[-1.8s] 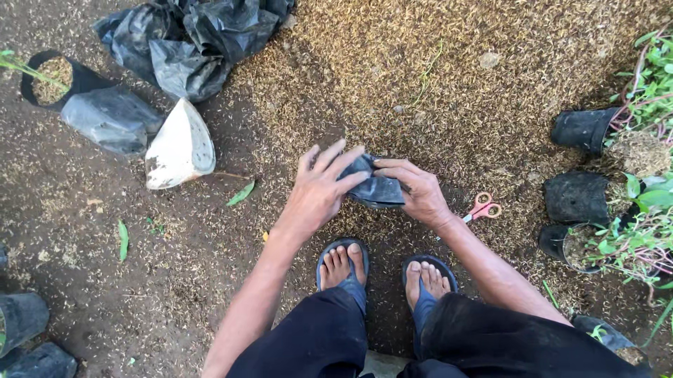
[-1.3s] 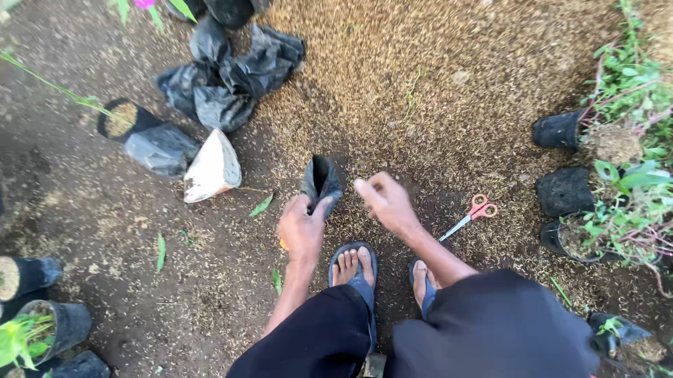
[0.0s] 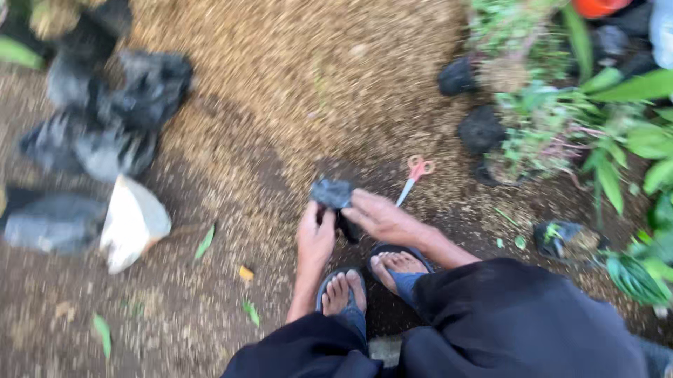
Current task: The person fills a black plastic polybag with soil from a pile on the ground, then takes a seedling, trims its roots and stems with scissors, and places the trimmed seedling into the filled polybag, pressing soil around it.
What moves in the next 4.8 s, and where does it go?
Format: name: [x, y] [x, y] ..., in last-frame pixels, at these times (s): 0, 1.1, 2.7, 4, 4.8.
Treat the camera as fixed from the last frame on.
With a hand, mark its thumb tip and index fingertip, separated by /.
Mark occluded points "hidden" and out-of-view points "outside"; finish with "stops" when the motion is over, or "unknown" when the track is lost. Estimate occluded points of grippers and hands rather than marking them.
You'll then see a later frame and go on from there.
black plastic polybag: [334, 202] [343, 193] [270, 177] [284, 174] [270, 180]
left hand: [333, 208]/[331, 206] [342, 206]/[334, 199] [257, 196]/[259, 189] [272, 197]/[258, 157] [265, 207]/[253, 166]
right hand: [348, 212]/[340, 203] [364, 209]/[356, 204] [297, 66]/[319, 7] [338, 155]/[351, 117] [273, 179]/[265, 170]

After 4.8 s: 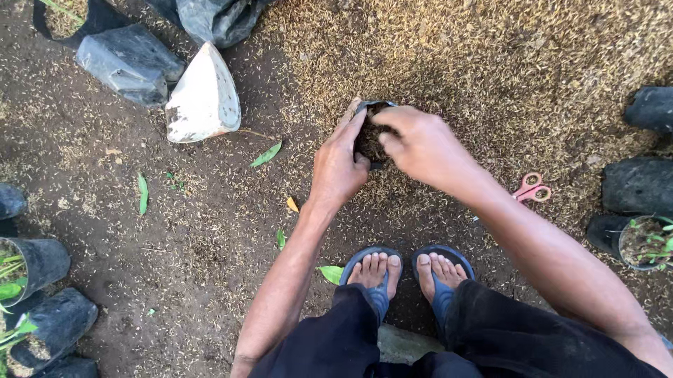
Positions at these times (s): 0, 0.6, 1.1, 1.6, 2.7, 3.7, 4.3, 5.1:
black plastic polybag: [373, 133] [376, 135] [386, 130] [381, 134] [382, 119] [381, 117] [387, 110] [388, 115]
left hand: [353, 160]/[363, 108] [351, 162]/[352, 107] [355, 153]/[363, 97] [363, 150]/[365, 98] [374, 164]/[384, 140] [378, 161]/[388, 151] [378, 162]/[390, 150] [382, 167]/[396, 150]
right hand: [383, 138]/[377, 122] [408, 115]/[406, 102] [436, 130]/[453, 116] [382, 92]/[387, 94] [426, 134]/[408, 119] [420, 137]/[403, 127] [424, 143]/[414, 141] [427, 140]/[417, 135]

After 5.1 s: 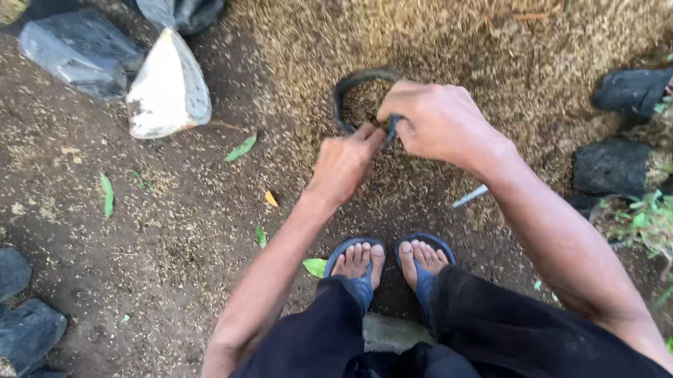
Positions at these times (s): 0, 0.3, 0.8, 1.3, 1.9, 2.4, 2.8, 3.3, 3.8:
black plastic polybag: [365, 101] [371, 99] [370, 109] [362, 92] [373, 100] [370, 97] [366, 103] [365, 97] [326, 81]
left hand: [362, 154]/[374, 136] [364, 156]/[373, 146] [360, 154]/[370, 145] [344, 139]/[352, 133] [355, 81]/[344, 80] [342, 68]/[340, 68] [338, 76]/[337, 74] [361, 88]/[347, 79] [292, 86]/[296, 71]
right hand: [405, 125]/[395, 120] [406, 128]/[394, 128] [379, 76]/[392, 70] [372, 101]/[370, 97] [397, 67]/[420, 33] [460, 11]/[450, 18] [380, 50]/[371, 53] [374, 110]/[371, 101] [347, 216]/[327, 194]

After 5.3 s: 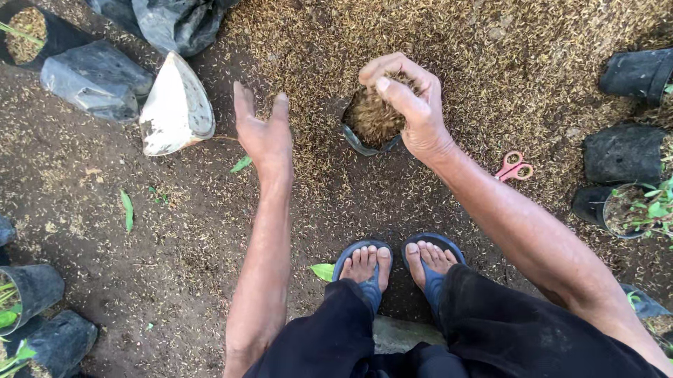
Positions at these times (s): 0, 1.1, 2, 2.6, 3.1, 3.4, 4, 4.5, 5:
black plastic polybag: [372, 120] [366, 117] [375, 116] [381, 114] [384, 113] [385, 116] [372, 117] [380, 115] [378, 125]
left hand: [279, 95]/[237, 80] [362, 125]/[350, 107] [356, 124]/[343, 103] [385, 106]/[371, 72] [364, 112]/[368, 83] [363, 109]/[370, 83] [362, 124]/[345, 77] [370, 122]/[359, 91] [334, 135]/[308, 113]
right hand: [384, 87]/[371, 86] [376, 111]/[374, 107] [392, 104]/[405, 104] [435, 148]/[454, 117] [455, 110]/[459, 97] [392, 104]/[388, 95] [383, 122]/[384, 120] [403, 137]/[398, 123] outside

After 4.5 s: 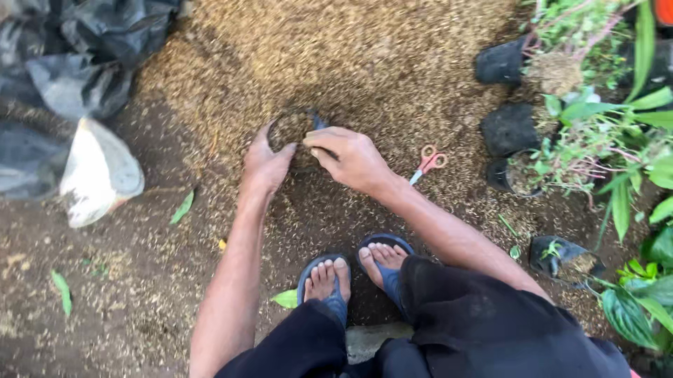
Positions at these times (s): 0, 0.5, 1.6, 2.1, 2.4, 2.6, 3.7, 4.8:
pink-handled scissors: [424, 167] [424, 167] [424, 167] [424, 167] [419, 181] [418, 182] [449, 190] [472, 190]
red-stemmed seedling with root ball: [564, 50] [564, 50] outside [367, 125] [354, 123] [351, 124] [375, 142] [368, 141]
left hand: [294, 143]/[279, 119] [257, 160]/[231, 146] [386, 242]/[385, 222] [368, 213]/[355, 199] [359, 182]/[318, 172] [361, 173]/[314, 167] [368, 193]/[338, 178] [349, 177]/[340, 178]
right hand: [321, 149]/[313, 138] [611, 49]/[629, 53] [543, 171]/[537, 158] [423, 178]/[418, 159] [435, 188]/[422, 170] [434, 186]/[419, 172] [453, 199]/[449, 191] [444, 156]/[441, 165]

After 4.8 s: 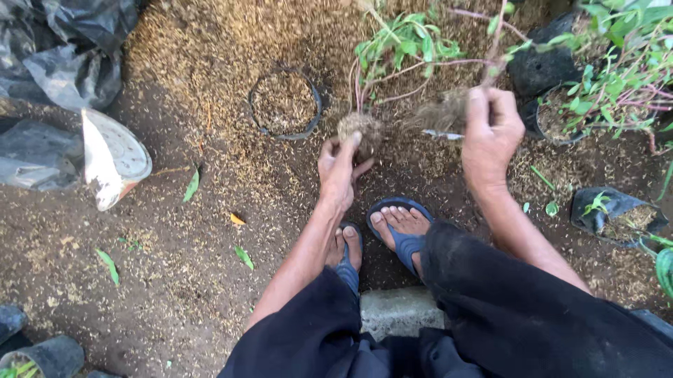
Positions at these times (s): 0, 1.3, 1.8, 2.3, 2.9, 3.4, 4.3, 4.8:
red-stemmed seedling with root ball: [372, 92] [393, 101] [393, 96] [392, 102] [385, 88] [375, 44] outside [327, 108]
left hand: [355, 137]/[348, 139] [363, 160]/[353, 135] [377, 136]/[370, 129] [369, 134]/[367, 134] [361, 123]/[359, 124] [336, 73]/[340, 74] [303, 19]/[309, 23] [274, 122]/[281, 124]
right hand: [460, 98]/[458, 110] [388, 133]/[389, 136] [385, 140]/[384, 128] [391, 148]/[397, 141] [396, 123]/[404, 125] [414, 72]/[420, 62] outside outside

